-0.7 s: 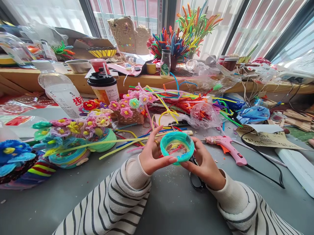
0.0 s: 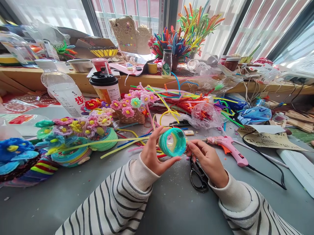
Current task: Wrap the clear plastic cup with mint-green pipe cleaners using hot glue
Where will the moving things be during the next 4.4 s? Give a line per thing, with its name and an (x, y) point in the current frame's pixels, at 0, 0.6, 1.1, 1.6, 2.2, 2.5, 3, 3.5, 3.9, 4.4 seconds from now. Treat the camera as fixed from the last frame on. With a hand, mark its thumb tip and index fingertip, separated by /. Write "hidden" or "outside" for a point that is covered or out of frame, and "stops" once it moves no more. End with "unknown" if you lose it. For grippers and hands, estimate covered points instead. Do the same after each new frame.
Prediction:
clear plastic cup wrapped in mint and yellow pipe cleaners: (173, 142) (182, 153) (141, 133) (148, 130) (154, 131) (165, 136) (180, 149) (177, 167) stops
left hand: (180, 160)/(165, 127) (185, 173)/(177, 133) (153, 132)/(131, 134) (154, 135)/(145, 126) (141, 132)/(153, 123) (154, 141)/(161, 128) (176, 161)/(175, 138) (143, 128)/(143, 132) (151, 131)/(146, 132) (149, 129)/(148, 140)
right hand: (189, 144)/(185, 145) (183, 151)/(185, 158) (184, 148)/(180, 152) (183, 150)/(180, 153) (183, 149)/(180, 153) (187, 145)/(183, 150) (192, 144)/(198, 156) (186, 158)/(199, 166) (186, 159)/(200, 167) (183, 156)/(198, 172)

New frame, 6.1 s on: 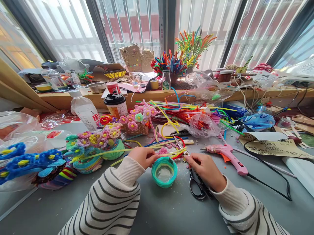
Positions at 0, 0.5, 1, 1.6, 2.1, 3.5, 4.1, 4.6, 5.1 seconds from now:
mint-green pipe cleaner: hidden hidden hidden hidden hidden hidden hidden (231, 114) (241, 82)
left hand: (159, 155)/(155, 162) (156, 156)/(155, 162) (147, 166)/(153, 164) (144, 172)/(144, 176) (145, 158)/(144, 160) (148, 149)/(146, 153) (145, 145)/(144, 150) (144, 145)/(143, 146) (146, 151)/(143, 147)
right hand: (184, 156)/(191, 169) (184, 156)/(191, 169) (184, 157)/(189, 170) (184, 157)/(189, 170) (176, 165)/(180, 170) (220, 112)/(221, 110) (222, 112)/(223, 110) (239, 101)/(238, 100) (289, 49)/(279, 49)

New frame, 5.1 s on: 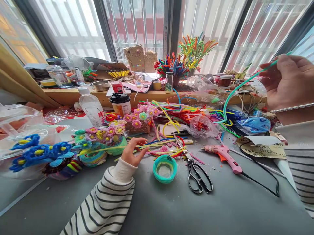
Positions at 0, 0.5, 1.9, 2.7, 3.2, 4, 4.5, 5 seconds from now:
clear plastic cup wrapped in mint and yellow pipe cleaners: (165, 169) (165, 169) (165, 169) (165, 169) (171, 166) (172, 168) (172, 168) (174, 171)
mint-green pipe cleaner: (238, 88) (205, 116) (204, 204) (184, 152) (181, 155) (182, 162) (186, 162) (184, 165)
left hand: (148, 148)/(146, 144) (189, 156)/(197, 147) (194, 207)/(194, 204) (172, 161)/(172, 161) (170, 162)/(174, 161) (171, 162)/(171, 165) (171, 162)/(169, 164) (171, 163)/(168, 166)
right hand: (279, 62)/(271, 62) (255, 71)/(257, 75) (201, 215)/(194, 201) (193, 153)/(189, 156) (191, 159)/(188, 161) (189, 164)/(185, 166) (191, 159)/(191, 170) (187, 166)/(182, 165)

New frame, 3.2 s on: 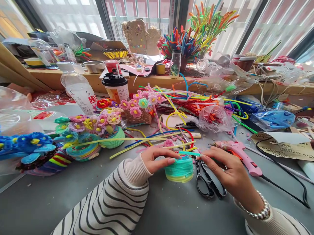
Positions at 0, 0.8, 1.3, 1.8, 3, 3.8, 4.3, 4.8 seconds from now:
clear plastic cup wrapped in mint and yellow pipe cleaners: (179, 168) (179, 170) (182, 170) (184, 176) (190, 199) (205, 223) (199, 199) (187, 172)
mint-green pipe cleaner: (190, 153) (191, 162) (197, 163) (195, 167) (219, 182) (243, 224) (233, 204) (216, 186)
left hand: (176, 161)/(180, 160) (178, 161)/(176, 164) (177, 162)/(174, 164) (179, 165)/(174, 167) (169, 177)/(169, 180) (172, 175)/(167, 180) (170, 181)/(173, 184) (172, 174)/(176, 178)
right hand: (203, 159)/(199, 161) (200, 164)/(195, 166) (204, 160)/(203, 172) (198, 169)/(191, 165) (212, 201)/(202, 196) (221, 207)/(217, 206) (211, 191)/(204, 188) (205, 174)/(196, 162)

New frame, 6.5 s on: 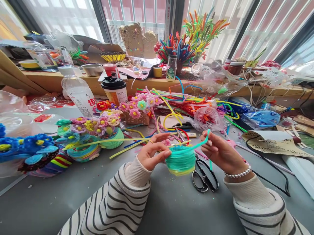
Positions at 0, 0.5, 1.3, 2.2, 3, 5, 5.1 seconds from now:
clear plastic cup wrapped in mint and yellow pipe cleaners: (180, 160) (176, 154) (175, 160) (179, 163) (182, 165) (179, 172) (178, 172)
mint-green pipe cleaner: (202, 143) (194, 138) (190, 121) stops
left hand: (171, 152)/(169, 156) (166, 146)/(165, 151) (171, 153)/(168, 157) (163, 143)/(165, 142) (165, 147)/(167, 143) (177, 164)/(173, 166) (177, 165)/(174, 167)
right hand: (207, 133)/(204, 136) (208, 129)/(212, 139) (178, 150)/(179, 152) (187, 152)/(190, 156) (189, 151)/(191, 156) (223, 149)/(226, 152) (227, 149)/(230, 153)

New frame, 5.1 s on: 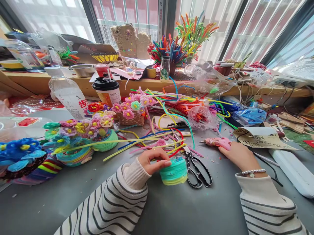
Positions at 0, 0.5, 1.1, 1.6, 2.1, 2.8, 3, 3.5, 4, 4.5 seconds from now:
clear plastic cup wrapped in mint and yellow pipe cleaners: (173, 170) (171, 163) stops
pink hot glue gun: (222, 144) (207, 132) (204, 138) (202, 138) (204, 138) (205, 138) (206, 139) (207, 139) (209, 140) (210, 140)
left hand: (171, 164)/(169, 166) (167, 157)/(165, 159) (169, 156)/(167, 158) (168, 156)/(167, 158) (168, 157)/(167, 158) (167, 157)/(167, 158) (167, 158)/(167, 159) (167, 159)/(167, 159) (165, 160)/(166, 161) (165, 161)/(165, 162)
right hand: (220, 147)/(223, 150) (201, 140)/(210, 134) (199, 147)/(208, 140) (198, 148)/(207, 142) (200, 148)/(208, 142) (204, 147)/(211, 142) (204, 147)/(210, 142) (205, 149)/(212, 143) stops

